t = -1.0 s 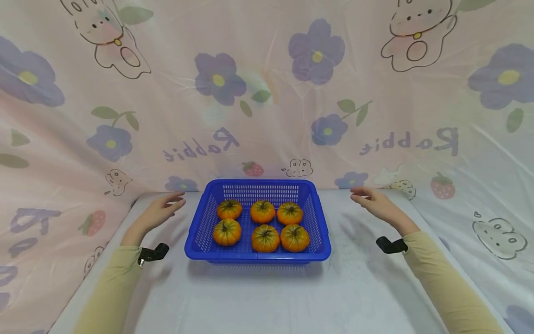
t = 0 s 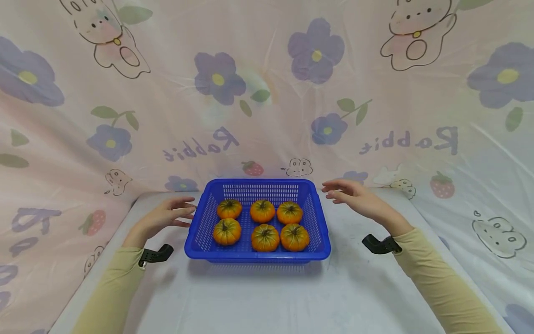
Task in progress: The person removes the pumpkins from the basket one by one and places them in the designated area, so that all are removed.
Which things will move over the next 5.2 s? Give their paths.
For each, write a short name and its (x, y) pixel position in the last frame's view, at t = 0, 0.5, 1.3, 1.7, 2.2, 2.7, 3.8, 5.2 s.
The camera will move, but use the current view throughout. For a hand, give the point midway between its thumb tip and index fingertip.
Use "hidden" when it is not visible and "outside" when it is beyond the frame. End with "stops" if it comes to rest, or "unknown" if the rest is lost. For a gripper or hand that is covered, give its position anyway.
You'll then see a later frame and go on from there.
right hand: (329, 191) (311, 199) (291, 212) (290, 217) (286, 220) (288, 225) (287, 229) (290, 229)

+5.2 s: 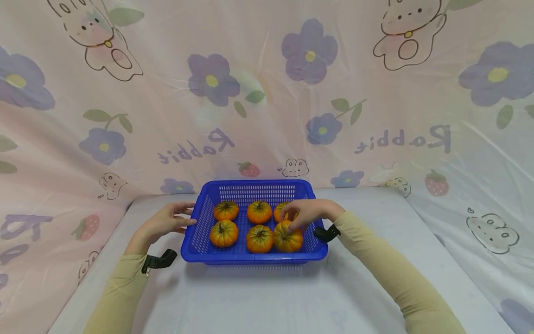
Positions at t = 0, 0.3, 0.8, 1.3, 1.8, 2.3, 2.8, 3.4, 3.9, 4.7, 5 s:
small orange pumpkin: (288, 238) (292, 221) (320, 197) (324, 196) (319, 206) stops
blue plastic basket: (255, 224) (255, 224) (253, 224) (245, 225) (240, 225) stops
left hand: (196, 213) (195, 214) (193, 215) (185, 216) (179, 217) stops
right hand: (287, 230) (296, 213) (329, 191) (336, 191) (330, 202) (330, 203) (330, 202) (334, 203) (344, 190) (313, 176) (299, 176)

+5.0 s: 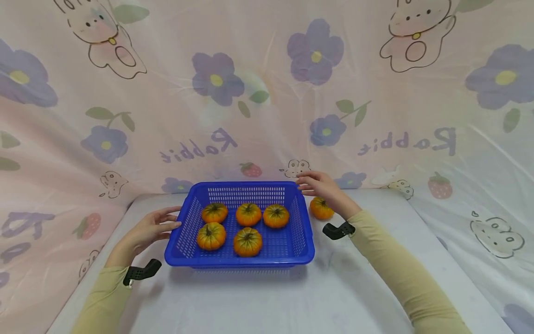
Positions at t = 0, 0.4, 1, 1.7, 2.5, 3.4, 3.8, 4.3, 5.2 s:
small orange pumpkin: (276, 216) (276, 216) (276, 216) (276, 216) (274, 219) (270, 224) (269, 226) (268, 227) (279, 204)
right hand: (301, 177) (284, 187) (276, 194) (271, 199) (271, 209) (270, 215) (268, 217) (268, 220) (282, 196)

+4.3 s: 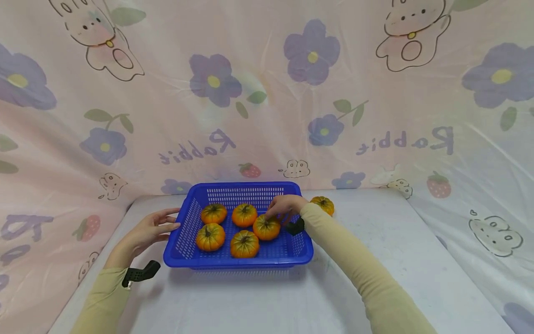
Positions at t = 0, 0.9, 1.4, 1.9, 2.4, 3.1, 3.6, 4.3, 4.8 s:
small orange pumpkin: (267, 227) (277, 204) (299, 196) (329, 197) (349, 207) (350, 217) (350, 215) (346, 209) (346, 208)
right hand: (267, 220) (280, 196) (307, 188) (339, 189) (360, 200) (364, 213) (364, 210) (360, 206) (360, 205)

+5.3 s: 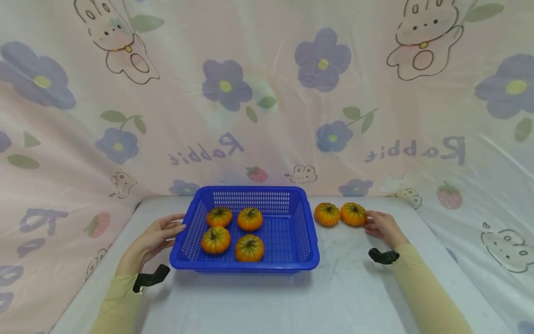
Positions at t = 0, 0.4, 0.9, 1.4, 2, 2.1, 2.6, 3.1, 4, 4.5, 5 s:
right hand: (374, 215) (381, 211) (372, 194) (345, 186) (309, 188) (304, 188) (280, 199) (267, 209) (255, 214) (253, 220) (250, 230)

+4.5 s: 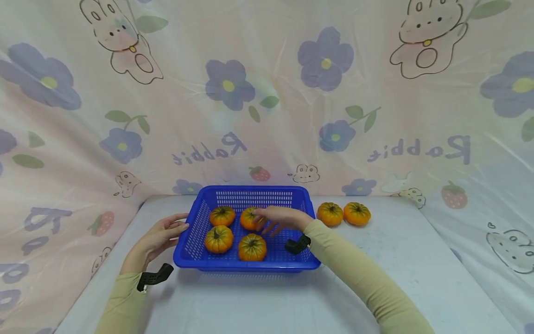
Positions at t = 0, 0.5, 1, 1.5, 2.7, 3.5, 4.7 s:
small orange pumpkin: (252, 248) (252, 248) (252, 248) (251, 251) (251, 252) (251, 250) (279, 217)
right hand: (255, 220) (252, 229) (252, 233) (250, 237) (250, 243) (251, 244) (283, 207)

